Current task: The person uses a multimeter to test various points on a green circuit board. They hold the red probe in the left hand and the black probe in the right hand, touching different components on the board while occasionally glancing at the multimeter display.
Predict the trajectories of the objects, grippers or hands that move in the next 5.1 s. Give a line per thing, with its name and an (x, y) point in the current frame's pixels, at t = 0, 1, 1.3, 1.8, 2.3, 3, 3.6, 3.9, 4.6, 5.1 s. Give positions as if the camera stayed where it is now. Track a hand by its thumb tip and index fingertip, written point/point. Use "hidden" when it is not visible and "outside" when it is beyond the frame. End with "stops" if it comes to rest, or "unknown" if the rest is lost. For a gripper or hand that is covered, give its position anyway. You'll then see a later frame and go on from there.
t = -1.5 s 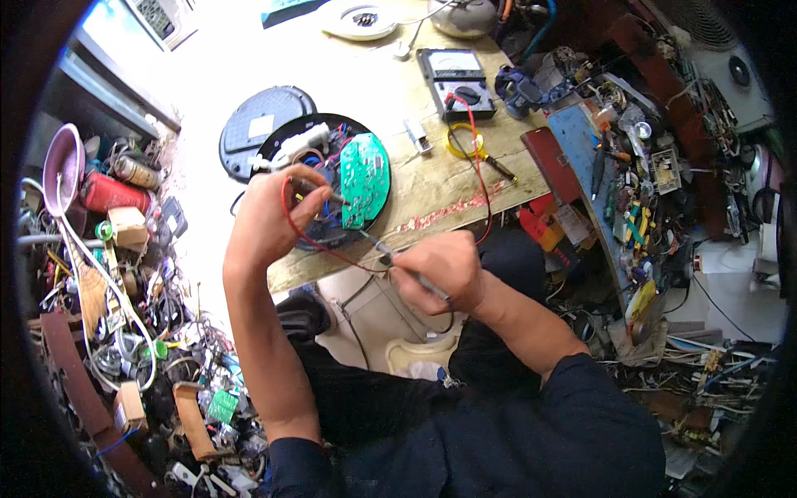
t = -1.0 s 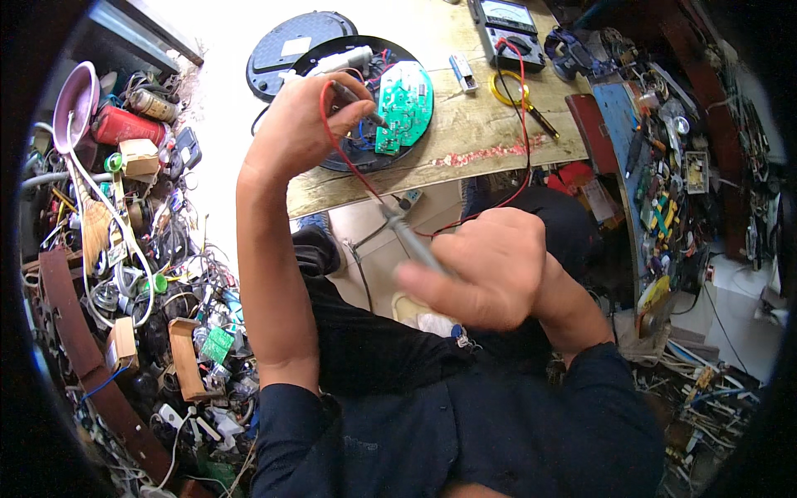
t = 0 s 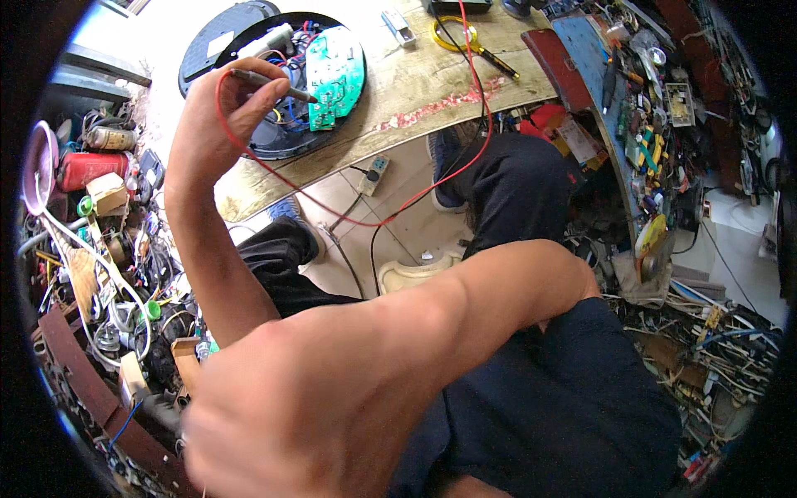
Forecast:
grey test probe with black lead: (168, 415) (442, 82) (440, 91) (433, 93) (428, 100) (427, 106) (422, 113) (421, 117) (413, 127) (408, 135)
right hand: (249, 402)/(221, 422) (431, 87)/(435, 64) (423, 95)/(430, 76) (416, 99)/(420, 80) (411, 104)/(415, 83) (412, 112)/(414, 90) (408, 116)/(406, 97) (408, 119)/(405, 101) (400, 132)/(397, 113) (393, 143)/(392, 126)

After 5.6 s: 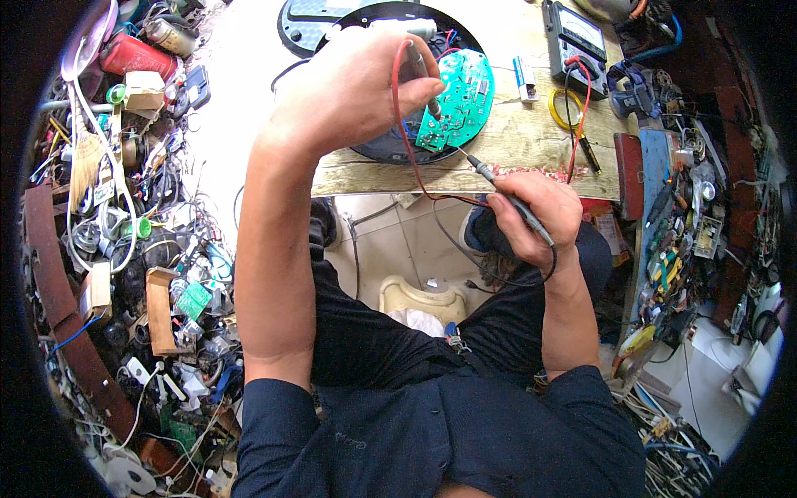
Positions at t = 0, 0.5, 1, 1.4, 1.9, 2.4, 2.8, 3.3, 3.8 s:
grey test probe with black lead: (511, 198) (513, 197) (513, 199) (511, 196) (514, 196) (528, 190) (537, 181) stops
right hand: (494, 197)/(501, 183) (494, 195)/(503, 180) (493, 197)/(502, 183) (494, 194)/(503, 181) (495, 196)/(506, 181) (511, 186)/(519, 173) (520, 177)/(531, 163) (516, 173)/(528, 159) (515, 172)/(527, 158)

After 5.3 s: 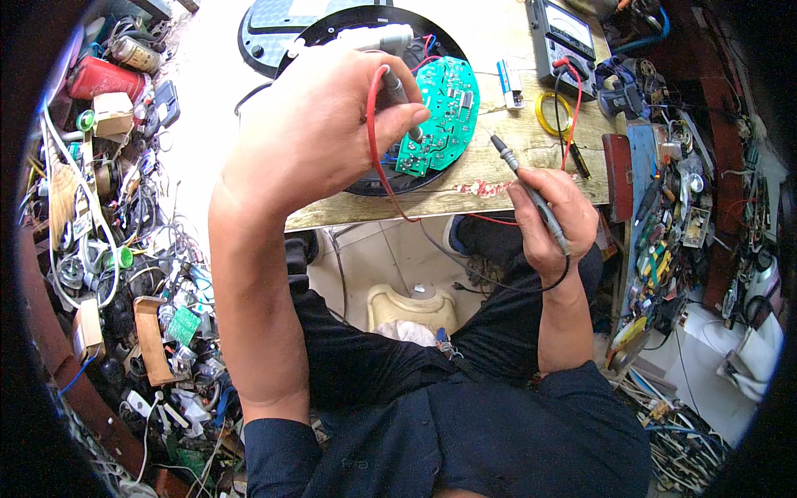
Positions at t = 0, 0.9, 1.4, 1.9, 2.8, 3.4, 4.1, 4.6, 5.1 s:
grey test probe with red lead: (401, 100) (396, 98) (401, 97) (408, 98) (393, 110) (380, 110) (374, 117) (368, 119) (396, 102)
grey test probe with black lead: (533, 193) (592, 80) (595, 72) (593, 68) (601, 86) (586, 84) (580, 82) (586, 80) (643, 173)
left hand: (416, 112)/(401, 105) (416, 109)/(403, 104) (417, 109)/(403, 99) (423, 111)/(409, 100) (410, 119)/(398, 113) (401, 119)/(388, 114) (389, 124)/(381, 118) (401, 114)/(390, 108) (413, 112)/(403, 102)
right hand: (511, 188)/(525, 170) (574, 69)/(585, 72) (570, 59)/(591, 79) (572, 56)/(595, 83) (583, 77)/(584, 88) (571, 81)/(569, 64) (567, 79)/(577, 71) (581, 79)/(586, 71) (681, 216)/(646, 148)

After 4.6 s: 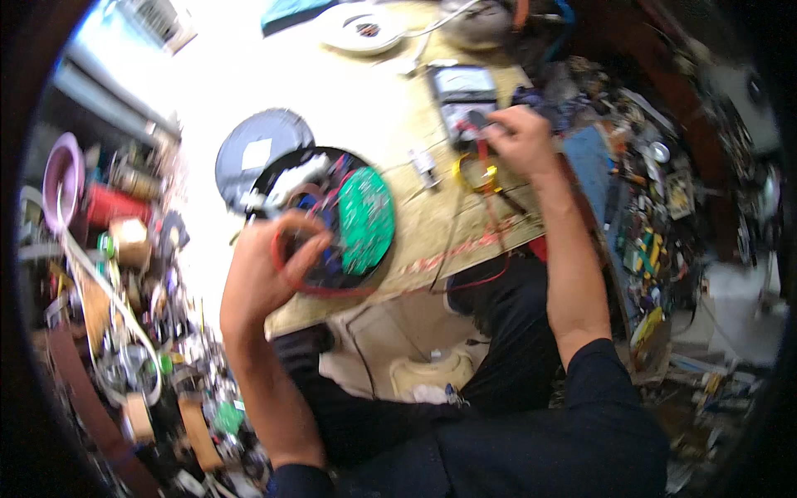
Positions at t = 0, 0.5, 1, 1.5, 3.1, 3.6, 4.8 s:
grey test probe with red lead: (305, 247) (320, 229) (318, 232) (292, 235) (302, 228) stops
grey test probe with black lead: (494, 126) (539, 200) (484, 230) (487, 227) (477, 241) stops
left hand: (325, 237)/(319, 233) (331, 234)/(326, 226) (331, 237)/(324, 228) (309, 241)/(305, 231) (312, 235)/(309, 226) stops
right hand: (489, 128)/(492, 116) (582, 224)/(541, 173) (466, 226)/(466, 204) (473, 225)/(473, 205) (457, 236)/(460, 222) stops

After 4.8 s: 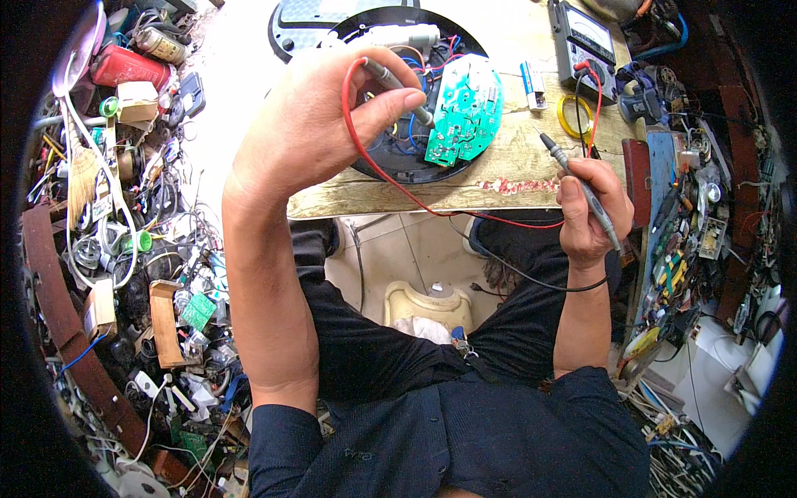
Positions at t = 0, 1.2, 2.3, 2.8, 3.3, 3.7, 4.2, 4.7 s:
grey test probe with red lead: (397, 90) (403, 96) (396, 103) stops
grey test probe with black lead: (583, 189) (566, 197) (559, 185) (555, 182) (554, 181) stops
left hand: (411, 101)/(405, 91) (416, 110)/(408, 100) (412, 117)/(408, 110) stops
right hand: (563, 177)/(574, 162) (545, 187)/(555, 173) (535, 169)/(541, 161) (530, 167)/(536, 158) (527, 167)/(534, 157) unknown

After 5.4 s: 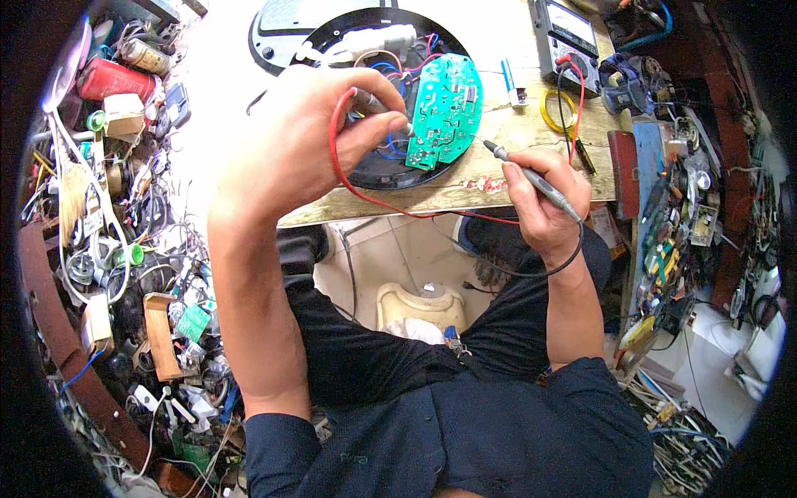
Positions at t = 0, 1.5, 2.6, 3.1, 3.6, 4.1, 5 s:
grey test probe with black lead: (533, 178) (517, 205) (509, 207) (507, 204) (506, 203) (503, 206) (497, 213)
right hand: (510, 166)/(515, 156) (491, 196)/(499, 185) (484, 196)/(489, 187) (481, 194)/(490, 186) (481, 193)/(487, 187) (481, 196)/(486, 187) (475, 204)/(477, 193)

